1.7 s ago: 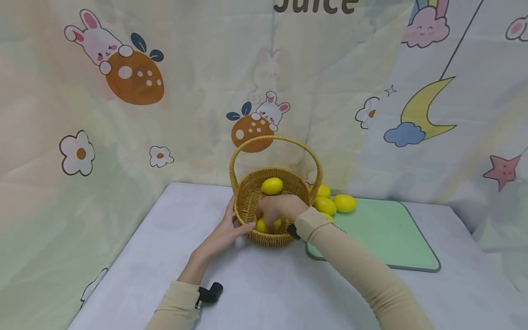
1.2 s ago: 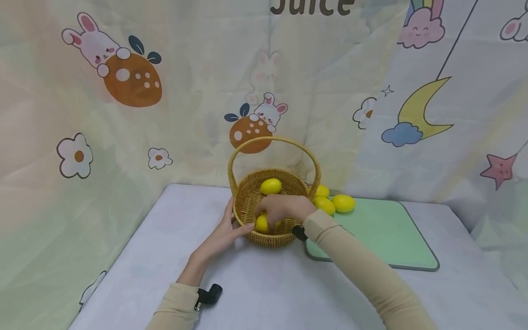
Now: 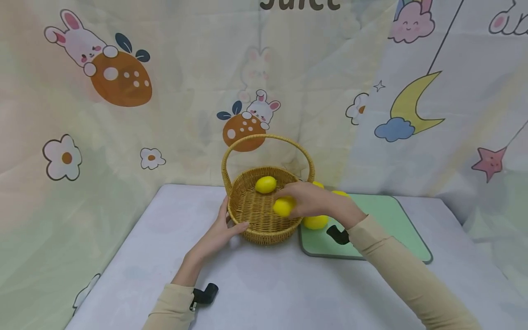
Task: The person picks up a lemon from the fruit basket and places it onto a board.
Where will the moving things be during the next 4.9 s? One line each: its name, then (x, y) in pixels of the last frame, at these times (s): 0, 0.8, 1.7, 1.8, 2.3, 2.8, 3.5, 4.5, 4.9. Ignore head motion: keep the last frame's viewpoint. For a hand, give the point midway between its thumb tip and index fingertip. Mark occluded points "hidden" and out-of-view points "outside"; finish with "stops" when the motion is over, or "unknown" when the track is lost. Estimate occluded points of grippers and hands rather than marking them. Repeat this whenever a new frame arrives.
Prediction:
yellow lemon: (284, 207) (313, 208) (338, 214) stops
right hand: (283, 209) (312, 210) (338, 214) (337, 215) (338, 215) (339, 213) (320, 212) (283, 202) (275, 199)

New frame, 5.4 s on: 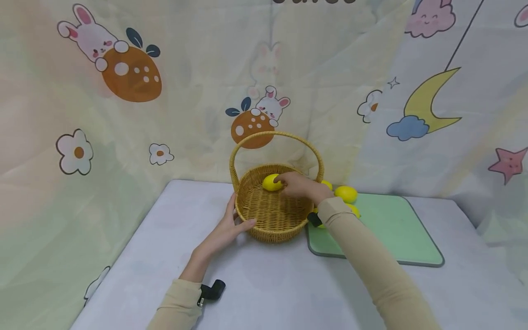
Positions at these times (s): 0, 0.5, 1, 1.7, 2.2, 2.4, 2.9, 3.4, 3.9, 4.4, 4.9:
yellow lemon: (273, 182) (272, 182) (271, 183) (270, 186) (269, 192) (270, 199) (282, 209) (290, 209) (290, 200) (310, 202) (338, 220)
right hand: (279, 188) (278, 182) (274, 185) (270, 186) (270, 192) (268, 198) (280, 211) (288, 209) (291, 201) (312, 204) (341, 220)

